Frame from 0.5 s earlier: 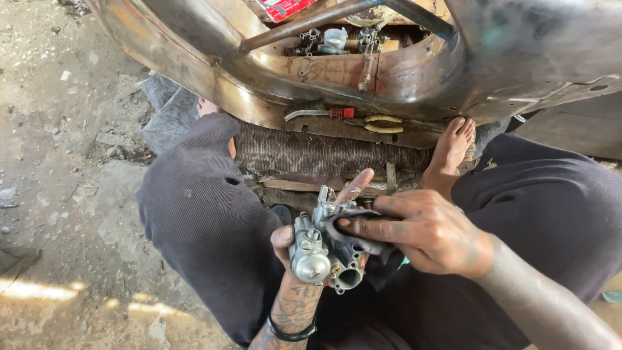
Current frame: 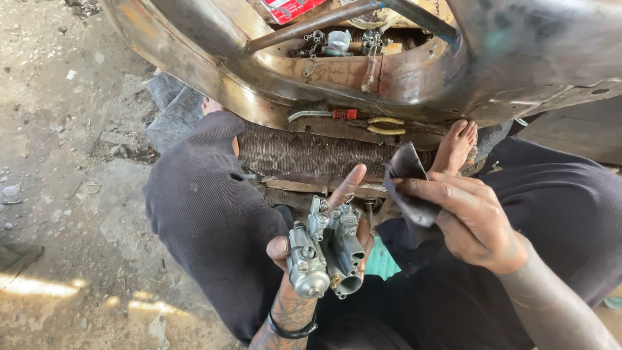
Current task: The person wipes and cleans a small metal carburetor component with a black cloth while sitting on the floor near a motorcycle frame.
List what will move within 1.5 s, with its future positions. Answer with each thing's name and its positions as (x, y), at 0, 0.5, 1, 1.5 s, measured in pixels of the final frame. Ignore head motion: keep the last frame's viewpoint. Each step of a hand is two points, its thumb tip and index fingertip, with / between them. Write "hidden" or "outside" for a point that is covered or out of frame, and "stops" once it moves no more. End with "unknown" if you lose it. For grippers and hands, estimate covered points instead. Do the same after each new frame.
small silver metal carburetor: (326, 253) (340, 262) (334, 255) (341, 247)
black cleaning cloth: (410, 192) (374, 231) (375, 227) (393, 194)
left hand: (288, 244)/(364, 166) (304, 239)/(371, 187) (318, 244)/(357, 227) (302, 226)/(381, 199)
right hand: (438, 200)/(407, 185) (378, 234)/(368, 229) (383, 236)/(380, 229) (393, 199)/(388, 192)

